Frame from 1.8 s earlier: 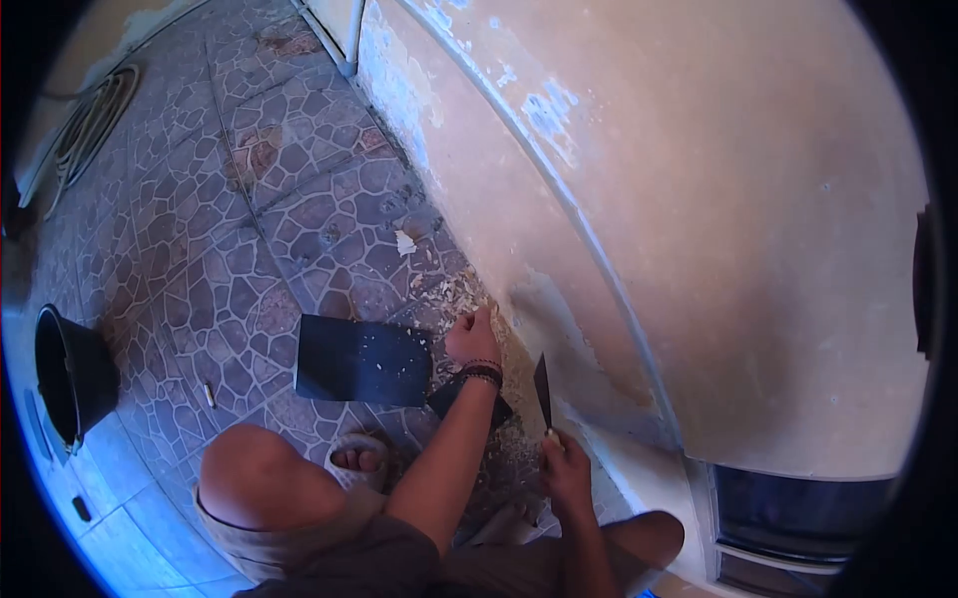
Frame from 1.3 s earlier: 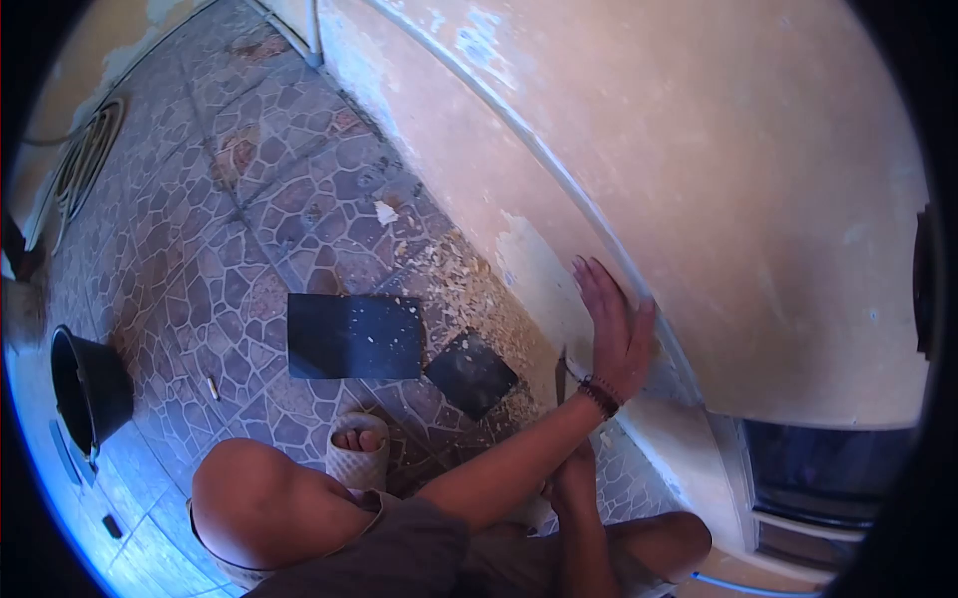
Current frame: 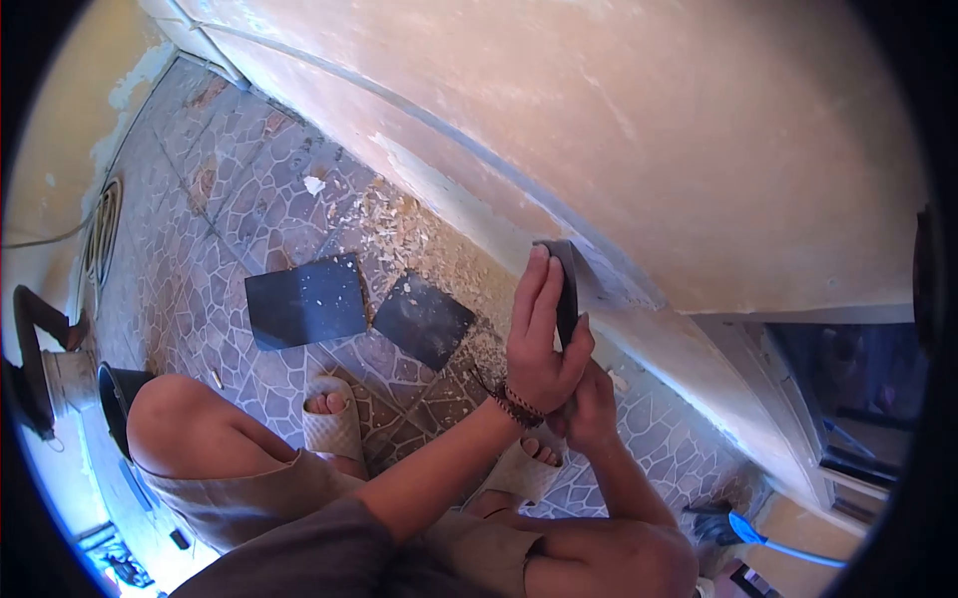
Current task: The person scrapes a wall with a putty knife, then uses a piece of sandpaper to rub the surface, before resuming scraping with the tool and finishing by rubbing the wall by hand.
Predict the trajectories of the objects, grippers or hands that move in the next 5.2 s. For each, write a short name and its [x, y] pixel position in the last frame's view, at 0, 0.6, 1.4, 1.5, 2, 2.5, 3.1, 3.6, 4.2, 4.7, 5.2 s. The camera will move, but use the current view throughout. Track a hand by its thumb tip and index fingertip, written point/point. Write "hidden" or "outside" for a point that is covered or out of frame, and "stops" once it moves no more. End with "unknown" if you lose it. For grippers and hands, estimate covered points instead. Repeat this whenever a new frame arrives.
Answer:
putty knife with a wide dark blade: [567, 311] [560, 311] [519, 271] [544, 298] [536, 291] [519, 276] [490, 252] [440, 213] [453, 215] [447, 222] [430, 197]
left hand: [577, 319]/[551, 263] [569, 318]/[544, 262] [528, 284]/[498, 227] [555, 308]/[527, 255] [547, 306]/[520, 248] [531, 290]/[503, 235] [497, 261]/[466, 207] [451, 221]/[417, 177] [438, 205]/[448, 212] [433, 217]/[432, 232] [408, 188]/[408, 204]
right hand: [580, 358]/[550, 371] [573, 357]/[543, 371] [546, 329]/[517, 346] [566, 346]/[537, 362] [560, 343]/[530, 363] [548, 333]/[520, 354] [517, 308]/[487, 320] [463, 260]/[449, 289] [447, 236]/[435, 249] [427, 249]/[428, 265] [408, 223]/[415, 231]

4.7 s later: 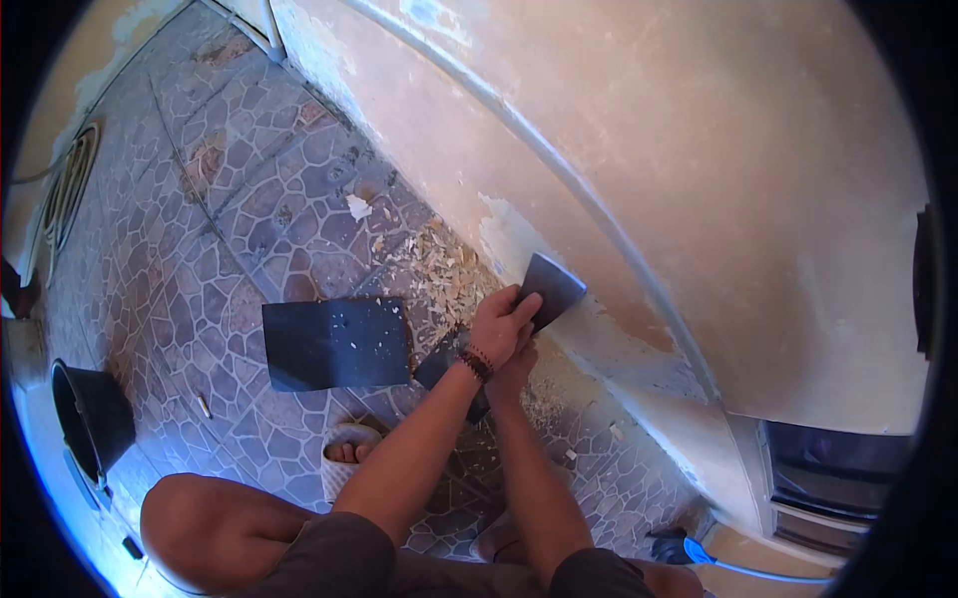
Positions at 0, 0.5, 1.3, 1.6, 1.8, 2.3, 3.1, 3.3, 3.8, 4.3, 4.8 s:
putty knife with a wide dark blade: [540, 302] [527, 273] [547, 333] [557, 321] [570, 309] [565, 313] [619, 393] [661, 403] [680, 423] [689, 410] [685, 403]
left hand: [537, 299]/[533, 313] [523, 267]/[518, 283] [550, 316]/[549, 327] [557, 310]/[556, 326] [567, 306]/[566, 321] [564, 303]/[563, 318] [595, 343]/[602, 351] [670, 410]/[639, 368] [696, 425]/[681, 382] [707, 402]/[677, 364] [701, 393]/[672, 353]
right hand: [514, 322]/[500, 332] [491, 290]/[485, 294] [543, 347]/[514, 358] [543, 344]/[517, 352] [549, 335]/[522, 345] [545, 330]/[519, 339] [627, 446]/[619, 426] [665, 464]/[666, 430] [683, 472]/[678, 436] [711, 478]/[701, 436] [708, 456]/[693, 420]

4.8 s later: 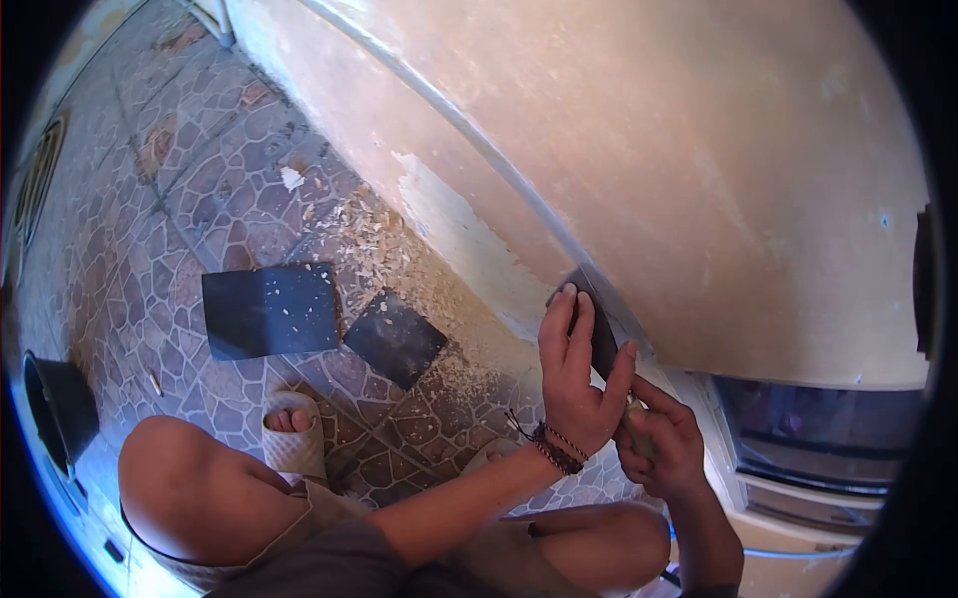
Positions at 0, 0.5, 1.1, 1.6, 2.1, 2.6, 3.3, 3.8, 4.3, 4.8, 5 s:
putty knife with a wide dark blade: [605, 350] [529, 296] [385, 203] [377, 176] [410, 184] [389, 175] [390, 195] [375, 204] [389, 217] [395, 225] [380, 220]
left hand: [621, 338]/[580, 292] [551, 292]/[509, 262] [400, 195]/[408, 192] [389, 173]/[403, 173] [433, 181]/[414, 171] [401, 177]/[400, 171] [405, 201]/[407, 188] [389, 209]/[390, 195] [402, 228]/[409, 224] [410, 234]/[413, 238] [399, 232]/[408, 231]
right hand: [639, 410]/[620, 372] [568, 361]/[557, 325] [381, 242]/[399, 230] [357, 218]/[382, 203] [396, 199]/[410, 191] [397, 208]/[396, 197] [383, 223]/[398, 221] [372, 228]/[386, 221] [381, 239]/[391, 232] [386, 244]/[397, 238] [364, 241]/[378, 235]

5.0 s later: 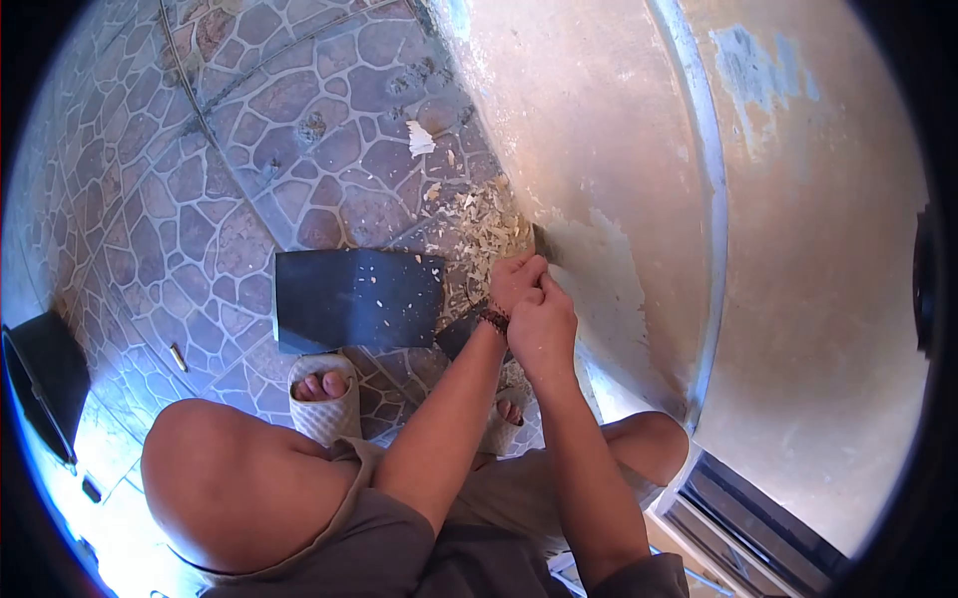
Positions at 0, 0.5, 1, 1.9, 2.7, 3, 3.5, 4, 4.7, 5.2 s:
putty knife with a wide dark blade: [537, 253] [529, 239] [558, 231] [593, 259] [579, 258] [562, 250] [564, 249] [538, 220] [554, 206] [524, 182]
left hand: [544, 264]/[552, 264] [539, 247]/[543, 256] [560, 230]/[561, 232] [605, 278]/[589, 223] [589, 267]/[574, 241] [577, 263]/[564, 230] [574, 257]/[564, 240] [539, 229]/[538, 224] [559, 213]/[553, 203] [533, 195]/[528, 193]
right hand: [539, 295]/[539, 277] [539, 277]/[534, 267] [562, 272]/[553, 259] [602, 329]/[595, 307] [586, 319]/[577, 295] [572, 310]/[565, 292] [570, 304]/[562, 288] [542, 264]/[542, 248] [559, 262]/[552, 244] [536, 247]/[535, 224]

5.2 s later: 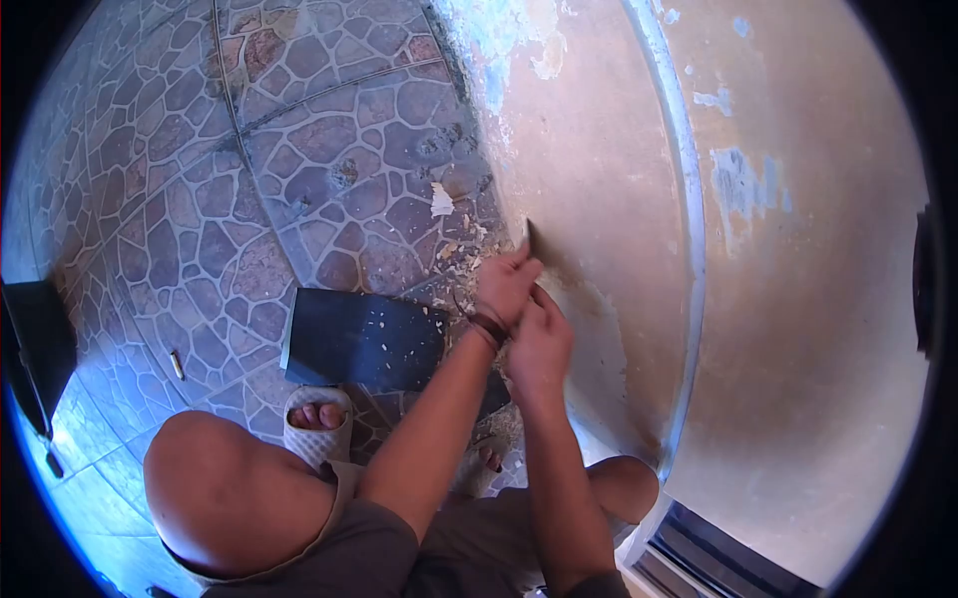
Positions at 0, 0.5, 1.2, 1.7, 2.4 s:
putty knife with a wide dark blade: [531, 254] [530, 238] [525, 238] [509, 216] [558, 340]
left hand: [539, 267]/[534, 263] [535, 245]/[539, 243] [539, 255]/[539, 243] [516, 236]/[530, 229] [514, 223]/[521, 240]
right hand: [536, 313]/[537, 292] [525, 277]/[516, 265] [530, 265]/[544, 258] [494, 223]/[503, 242] [570, 395]/[574, 379]

